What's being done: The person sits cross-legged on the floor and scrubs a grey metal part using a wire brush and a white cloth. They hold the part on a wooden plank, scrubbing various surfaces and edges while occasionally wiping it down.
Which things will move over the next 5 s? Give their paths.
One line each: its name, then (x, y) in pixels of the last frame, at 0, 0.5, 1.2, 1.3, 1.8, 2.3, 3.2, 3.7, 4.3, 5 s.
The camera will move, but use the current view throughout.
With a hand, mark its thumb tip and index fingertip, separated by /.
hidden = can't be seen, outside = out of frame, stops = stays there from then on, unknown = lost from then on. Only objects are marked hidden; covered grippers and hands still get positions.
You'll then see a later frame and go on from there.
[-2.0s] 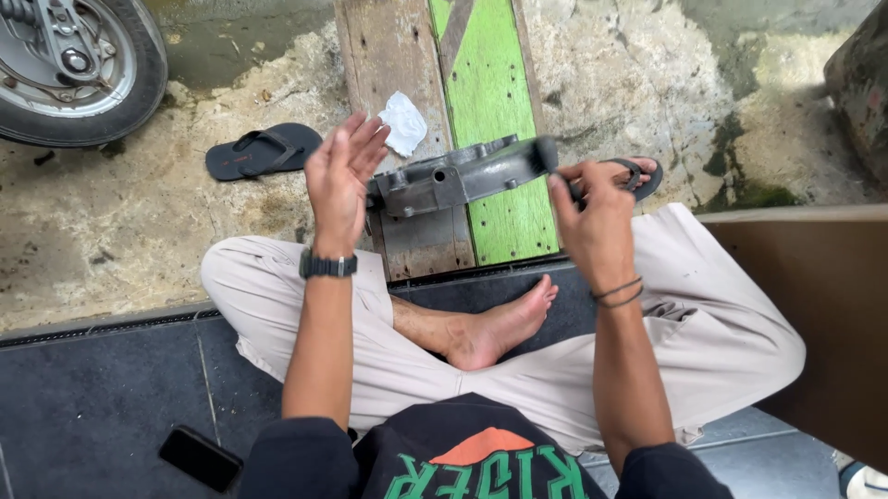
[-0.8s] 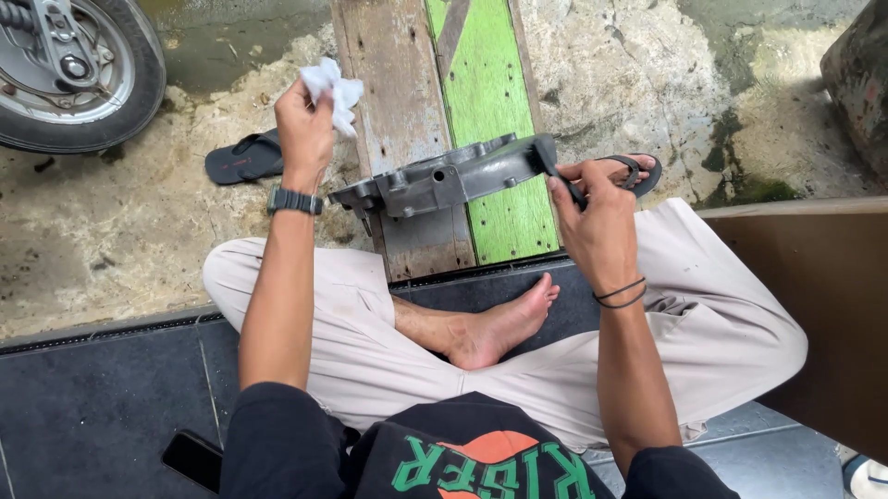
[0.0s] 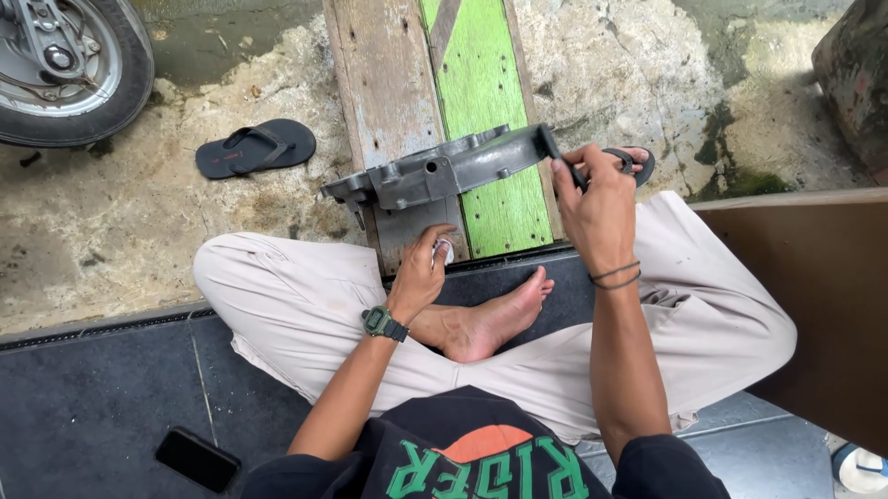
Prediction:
white cloth: (444, 251) (450, 233) (457, 208) stops
black wire brush: (561, 157) (545, 163) (565, 154) (553, 160) (560, 154) (548, 158) (531, 174) (562, 153) stops
left hand: (441, 237)/(456, 222) (451, 225)/(442, 261) (450, 242)/(453, 239) (436, 247)/(434, 241) (402, 212)/(354, 157) (394, 202)/(369, 164) (395, 198)/(368, 170) (395, 199)/(368, 173) (396, 201)/(368, 170) (416, 218)/(407, 167)
right hand: (554, 163)/(558, 164) (539, 170)/(546, 168) (557, 162)/(558, 162) (551, 169)/(553, 170) (554, 161)/(555, 164) (544, 167)/(549, 165) (532, 175)/(539, 170) (555, 160)/(557, 161) (547, 165)/(549, 161) (548, 168)/(550, 167)

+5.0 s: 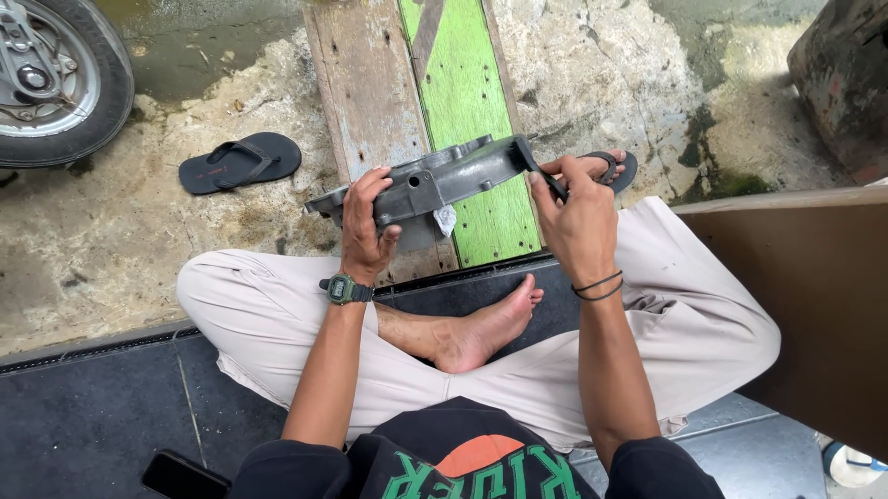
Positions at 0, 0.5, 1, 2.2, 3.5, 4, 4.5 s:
white cloth: (445, 220) (445, 220) (445, 220) (442, 218) (324, 212) (355, 194) (379, 209)
black wire brush: (538, 168) (511, 186) (545, 163) stops
left hand: (401, 233)/(391, 181) (393, 229)/(392, 186) (392, 228)/(392, 187) (447, 251)/(449, 220) (316, 215)/(316, 217) (358, 200)/(359, 200) (376, 226)/(385, 193)
right hand: (531, 179)/(533, 178) (512, 189)/(518, 185) (541, 173)/(544, 173) stops

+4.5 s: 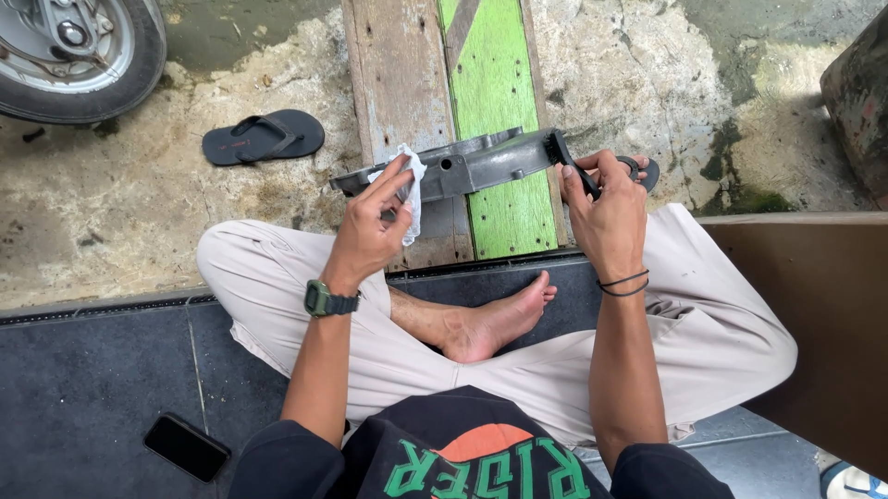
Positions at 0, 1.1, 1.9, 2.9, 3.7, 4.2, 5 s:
black wire brush: (570, 162) (573, 164) (570, 168) (545, 181) (570, 164) (546, 177) (579, 160)
left hand: (401, 208)/(413, 176) (445, 206)/(407, 162) (434, 206)/(413, 173) (426, 219)/(413, 178) stops
right hand: (572, 170)/(577, 173) (575, 170)/(579, 173) (575, 171)/(576, 172) (553, 182)/(557, 183) (563, 169)/(566, 174) (549, 178)/(555, 178) (571, 169)/(573, 170)

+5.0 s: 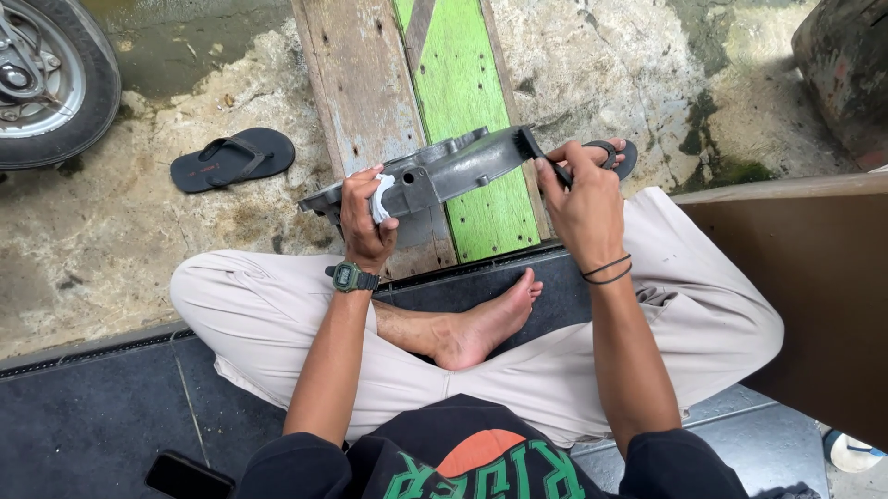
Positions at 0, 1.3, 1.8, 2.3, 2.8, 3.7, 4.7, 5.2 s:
black wire brush: (542, 157) (533, 159) (515, 172) (539, 137) (492, 173) (536, 159) (541, 155) (508, 180)
right hand: (535, 167)/(538, 167) (524, 175)/(530, 173) (520, 175)/(525, 176) (529, 157)/(536, 157) (507, 179)/(512, 172) (536, 165)/(540, 161) (536, 167)/(541, 165) (513, 180)/(519, 175)

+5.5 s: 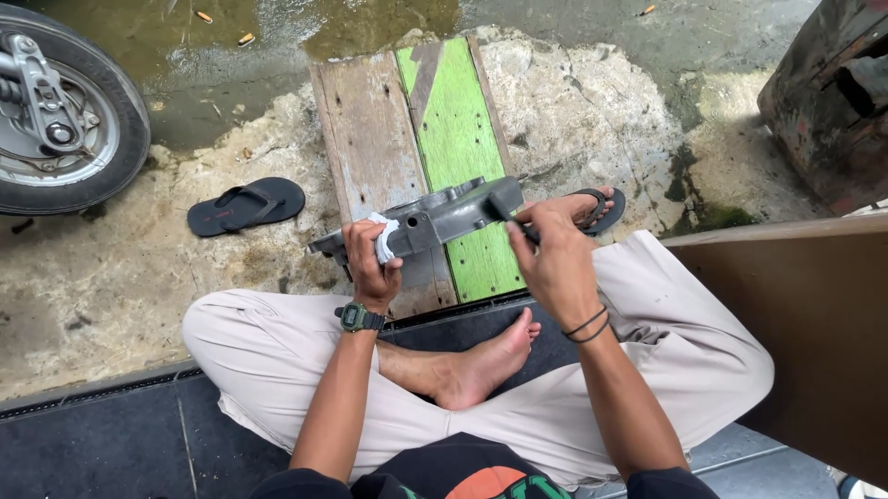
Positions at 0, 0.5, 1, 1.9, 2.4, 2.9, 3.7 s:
black wire brush: (513, 218) (526, 207) (525, 213) (524, 207) (524, 211) (514, 215) (533, 205)

